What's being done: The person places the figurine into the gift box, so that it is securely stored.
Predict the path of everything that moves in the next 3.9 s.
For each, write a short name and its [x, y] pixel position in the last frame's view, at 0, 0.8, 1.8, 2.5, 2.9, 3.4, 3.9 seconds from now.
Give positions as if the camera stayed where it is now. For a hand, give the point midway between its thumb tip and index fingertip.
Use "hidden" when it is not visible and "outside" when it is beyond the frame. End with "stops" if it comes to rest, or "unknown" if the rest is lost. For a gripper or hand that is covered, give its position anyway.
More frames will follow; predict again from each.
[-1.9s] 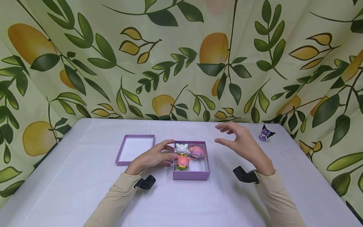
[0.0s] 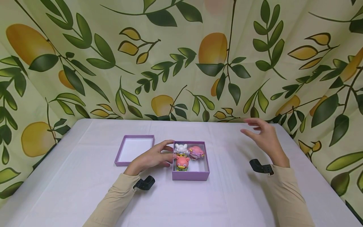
right hand: [246, 126] [257, 127] [266, 130] [267, 133] stops

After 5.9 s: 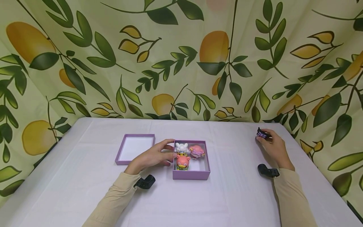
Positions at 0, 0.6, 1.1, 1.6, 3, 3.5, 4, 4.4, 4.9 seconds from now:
black and purple figurine: [262, 134] [260, 135] [256, 134] [254, 133] [246, 131] [243, 131] [239, 131] [236, 131] [232, 131]
right hand: [263, 134] [261, 135] [256, 134] [255, 133] [247, 130] [244, 130] [240, 130] [236, 131] [232, 132]

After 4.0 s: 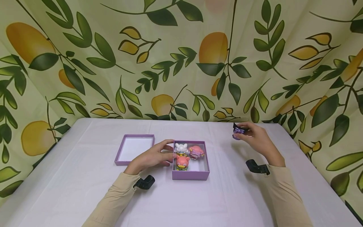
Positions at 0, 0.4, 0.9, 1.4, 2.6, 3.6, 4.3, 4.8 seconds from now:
black and purple figurine: [238, 131] [235, 131] [231, 132] [227, 133] [214, 139] [206, 145] [201, 150] [200, 154]
right hand: [239, 131] [235, 131] [231, 132] [227, 134] [213, 141] [205, 147] [199, 152] [198, 156]

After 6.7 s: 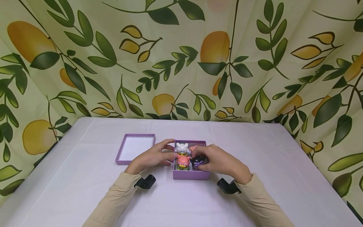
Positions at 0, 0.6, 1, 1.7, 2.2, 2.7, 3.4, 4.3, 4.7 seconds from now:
right hand: [197, 166] [197, 168] [198, 167] [197, 165] [197, 157] [194, 149] [176, 145] [153, 150] [148, 154]

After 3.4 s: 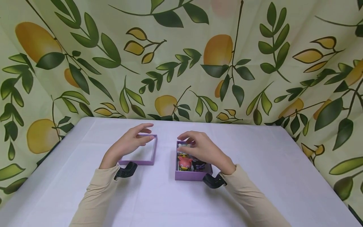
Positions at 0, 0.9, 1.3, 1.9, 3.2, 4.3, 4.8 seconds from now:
purple gift box lid: [139, 150] [139, 150] [139, 150] [139, 150] [139, 146] [140, 140] [143, 138]
left hand: [154, 132] [137, 132] [132, 134] [128, 139] [123, 140] [124, 134] [128, 131]
right hand: [179, 146] [156, 150] [151, 154] [151, 159] [152, 153] [155, 145] [160, 137]

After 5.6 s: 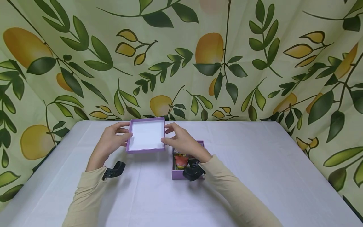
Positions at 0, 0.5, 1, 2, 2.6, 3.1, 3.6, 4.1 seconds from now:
purple gift box lid: [146, 135] [155, 134] [165, 133] [179, 124] [187, 124] [188, 125] [190, 130] [190, 135]
left hand: [131, 129] [139, 127] [147, 128] [162, 121] [171, 120] [173, 123] [174, 130] [174, 137]
right hand: [164, 134] [173, 133] [183, 130] [199, 124] [204, 125] [206, 127] [207, 131] [208, 136]

